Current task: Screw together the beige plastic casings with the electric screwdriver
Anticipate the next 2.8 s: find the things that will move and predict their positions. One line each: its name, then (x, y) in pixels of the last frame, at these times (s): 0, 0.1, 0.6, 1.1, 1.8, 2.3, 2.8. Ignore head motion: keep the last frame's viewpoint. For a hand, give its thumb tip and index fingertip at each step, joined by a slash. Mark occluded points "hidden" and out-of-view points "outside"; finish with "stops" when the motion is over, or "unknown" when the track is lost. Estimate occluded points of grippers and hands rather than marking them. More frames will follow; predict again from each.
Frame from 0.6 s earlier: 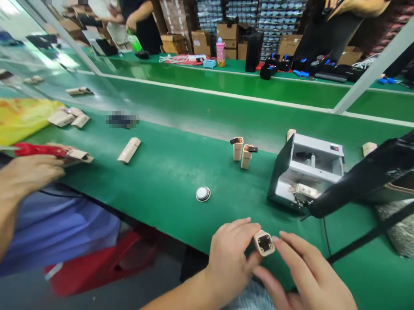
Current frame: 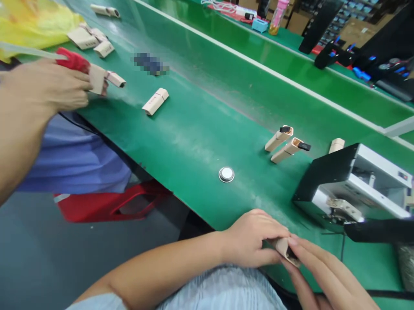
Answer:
beige plastic casing: (285, 250) (288, 251) (282, 245) (285, 246) (285, 246) (287, 248) (293, 235)
left hand: (294, 264)/(295, 246) (295, 265)/(296, 247) (298, 263)/(296, 246) (296, 264)/(299, 244) (298, 263)/(298, 246) (296, 264)/(298, 245) (302, 245)/(304, 233)
right hand: (291, 269)/(288, 246) (298, 269)/(294, 246) (301, 254)/(290, 252) (303, 253)/(298, 256) (308, 259)/(300, 272) (308, 256)/(297, 258) outside

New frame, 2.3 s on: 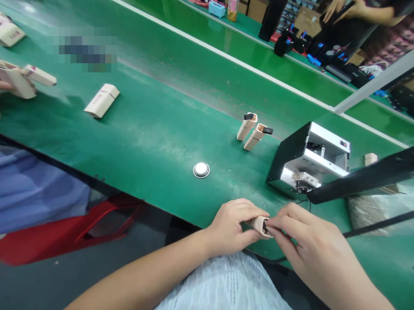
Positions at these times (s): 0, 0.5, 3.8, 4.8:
beige plastic casing: (261, 226) (266, 213) (274, 206) (273, 207)
black electric screwdriver: (362, 177) (362, 177) outside outside
left hand: (271, 237)/(271, 221) (275, 220)/(276, 210) (280, 218)/(279, 197) (282, 215)/(279, 202)
right hand: (276, 228)/(269, 233) (370, 190)/outside unknown

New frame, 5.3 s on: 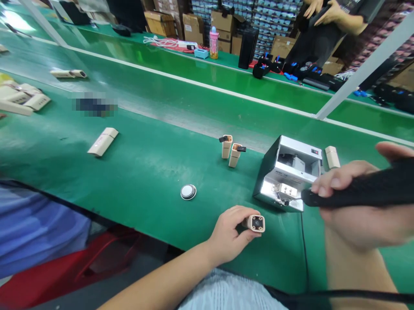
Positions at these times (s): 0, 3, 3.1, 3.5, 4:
black electric screwdriver: hidden hidden (377, 168) (357, 164) (365, 164)

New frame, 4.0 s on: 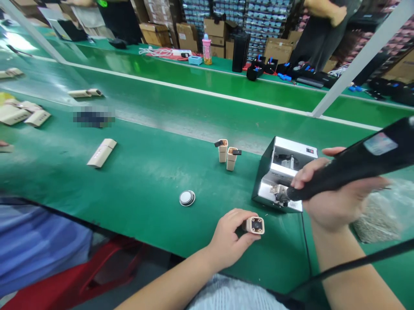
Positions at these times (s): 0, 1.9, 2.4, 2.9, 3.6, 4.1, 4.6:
beige plastic casing: (254, 226) (256, 226) (257, 225) (257, 227) (259, 225) (243, 228) (230, 265)
black electric screwdriver: (356, 162) hidden hidden (304, 238) (283, 244) (329, 244) (366, 244)
left hand: (262, 234)/(260, 220) (263, 236)/(261, 223) (264, 238)/(262, 223) (263, 237)/(262, 223) (264, 238)/(262, 216) (250, 238)/(248, 222) (243, 269)/(233, 246)

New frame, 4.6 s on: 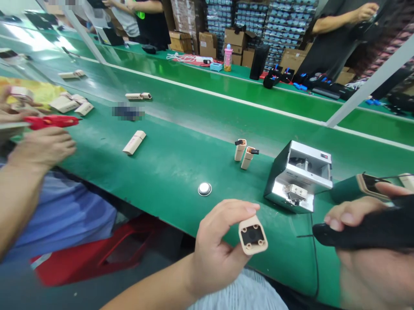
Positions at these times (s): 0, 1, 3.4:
beige plastic casing: (252, 236) (245, 234) (242, 128)
beige plastic casing: (239, 151) (239, 151) (251, 220)
black electric screwdriver: (372, 231) (361, 204) (356, 161)
left hand: (263, 240)/(259, 216) (257, 236)/(251, 212) (253, 228)/(256, 221)
right hand: outside/(376, 190) outside/(341, 181) (261, 243)/(266, 231)

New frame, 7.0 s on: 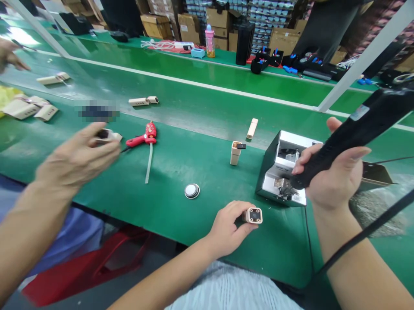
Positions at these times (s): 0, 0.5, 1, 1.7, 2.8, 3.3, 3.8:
black electric screwdriver: (349, 138) (341, 157) (325, 193) (330, 198) (351, 146) (373, 158) (407, 177)

